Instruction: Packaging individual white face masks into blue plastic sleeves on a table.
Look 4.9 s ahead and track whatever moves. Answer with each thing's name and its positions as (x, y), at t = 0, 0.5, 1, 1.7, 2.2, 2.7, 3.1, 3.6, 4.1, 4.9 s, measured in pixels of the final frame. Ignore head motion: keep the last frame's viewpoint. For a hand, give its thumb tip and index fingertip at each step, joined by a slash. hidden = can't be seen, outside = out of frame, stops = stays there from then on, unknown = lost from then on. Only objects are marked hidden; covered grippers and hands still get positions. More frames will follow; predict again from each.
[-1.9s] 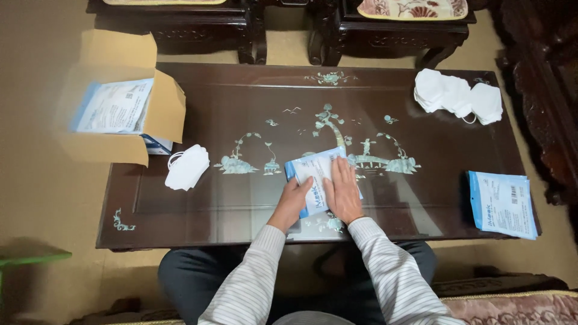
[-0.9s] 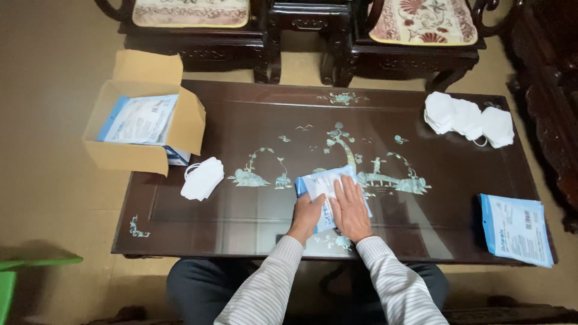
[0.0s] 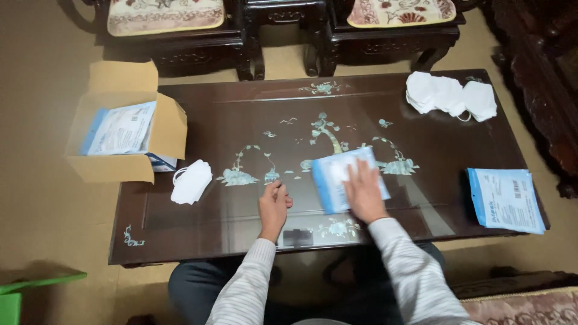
blue plastic mask sleeve: (350, 180) (390, 176) (390, 176) (390, 176) (390, 176) (390, 176) (390, 176) (390, 177) (362, 177) (318, 190)
white folded face mask: (191, 181) (191, 181) (192, 179) (298, 181) (299, 175) (301, 194) (293, 189) (295, 190) (308, 193) hidden
left hand: (282, 188)/(279, 184) (203, 185)/(199, 181) (189, 196)/(172, 184) (294, 178)/(290, 181) (298, 186)/(296, 187) (295, 193)/(297, 189) (295, 183)/(292, 184) (293, 184)/(292, 182) (307, 186)/(307, 186) (286, 174)/(295, 181)
right hand: (345, 182)/(348, 165) (386, 177)/(391, 162) (385, 177)/(390, 162) (303, 182)/(303, 182) (304, 184)/(303, 187) (312, 181)/(306, 182) (309, 186)/(313, 181) (364, 179)/(379, 170) (353, 183)/(355, 182) (316, 187)/(325, 167)

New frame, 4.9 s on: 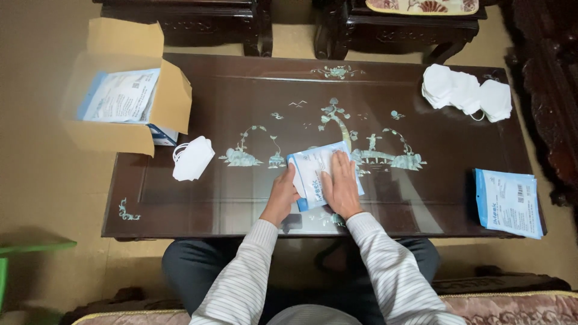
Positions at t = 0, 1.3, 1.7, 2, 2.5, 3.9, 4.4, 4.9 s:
blue plastic mask sleeve: (325, 176) (324, 174) (327, 176) (387, 169) (397, 169) stops
white folded face mask: (193, 158) (193, 158) (193, 158) (193, 158) (193, 158) (300, 161) (301, 160) (303, 174)
left hand: (295, 157)/(302, 165) (317, 168)/(308, 170) (292, 169)/(284, 168) (287, 171)/(282, 169) (202, 165)/(195, 160) (298, 167)/(294, 165) (299, 171)/(297, 172) (295, 178)/(295, 174)
right hand: (322, 173)/(333, 154) (319, 177)/(323, 157) (319, 176)/(327, 157) (382, 168)/(391, 154) (394, 168)/(400, 157) (303, 167)/(303, 171) (303, 171)/(302, 173) (312, 168)/(307, 169)

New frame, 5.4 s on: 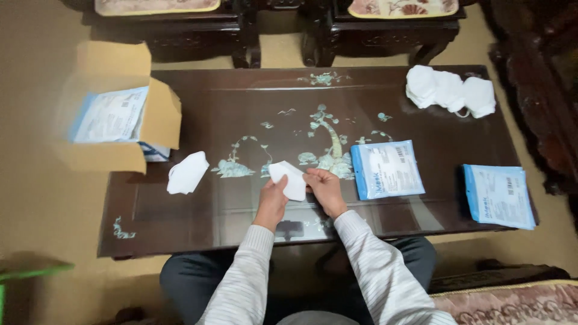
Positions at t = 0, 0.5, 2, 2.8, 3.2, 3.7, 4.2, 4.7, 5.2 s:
blue plastic mask sleeve: (387, 170) (388, 170) (322, 181) (322, 179) (322, 181) (337, 176) (391, 171) stops
white folded face mask: (188, 172) (188, 172) (188, 172) (188, 172) (188, 172) (188, 172) (188, 172) (189, 172) (247, 171)
left hand: (290, 172)/(286, 173) (291, 175)/(286, 172) (309, 165)/(309, 170) (315, 176)/(310, 176) (314, 175)/(307, 177) (277, 180)/(273, 179) (256, 179)/(256, 175) (187, 187)/(169, 176) (239, 180)/(234, 181)
right hand: (303, 176)/(307, 172) (359, 175)/(375, 164) (321, 181)/(328, 160) (316, 184)/(323, 162) (315, 184)/(319, 163) (326, 178)/(335, 159) (383, 170)/(393, 156) (383, 169)/(392, 154) (347, 173)/(354, 159)

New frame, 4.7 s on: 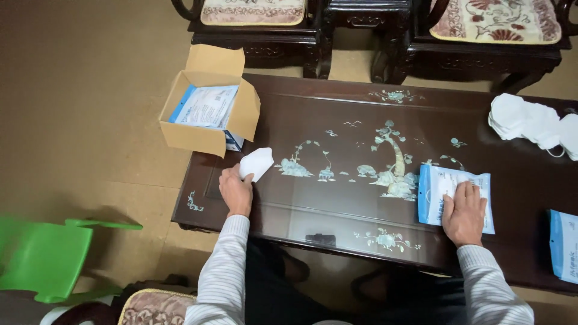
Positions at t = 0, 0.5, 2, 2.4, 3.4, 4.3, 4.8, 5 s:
blue plastic mask sleeve: (455, 199) (455, 199) (455, 199) (455, 199) (404, 194) (374, 195) stops
white folded face mask: (256, 164) (309, 172) (350, 200) (348, 194) (368, 201) hidden hidden hidden
left hand: (251, 177)/(238, 164) (299, 179)/(294, 179) (343, 193)/(344, 186) (351, 186)/(344, 187) (372, 194)/(368, 196) (375, 169)/(366, 180) (363, 193)/(357, 191) (363, 191)/(357, 188)
right hand: (448, 197)/(462, 183) (407, 193)/(418, 181) (360, 194)/(360, 189) (366, 193)/(367, 188) (395, 199)/(397, 199) (374, 198)/(387, 178) (369, 200)/(379, 178) (369, 201)/(378, 179)

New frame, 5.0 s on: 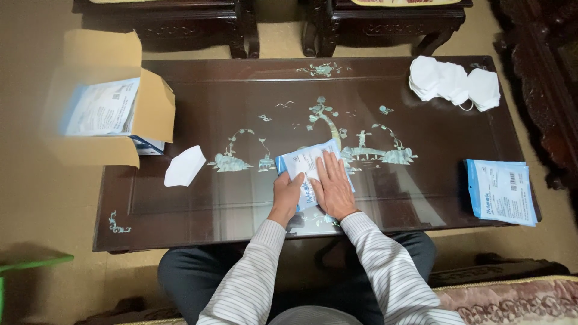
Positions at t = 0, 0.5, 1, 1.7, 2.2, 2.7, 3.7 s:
blue plastic mask sleeve: (313, 175) (314, 177) (340, 167) (384, 162) stops
white folded face mask: (184, 166) (184, 166) (184, 166) (187, 162) (186, 165) (219, 165) (296, 165)
left hand: (305, 172)/(300, 170) (302, 174)/(296, 173) (275, 171)/(273, 169) (194, 172)/(180, 167) (186, 179)/(168, 176) (212, 172)/(205, 168) (292, 177)/(292, 174)
right hand: (311, 181)/(317, 158) (309, 181)/(315, 159) (333, 170)/(344, 151) (381, 162)/(389, 148) (378, 161)/(389, 145) (371, 161)/(387, 145) (305, 175)/(305, 178)

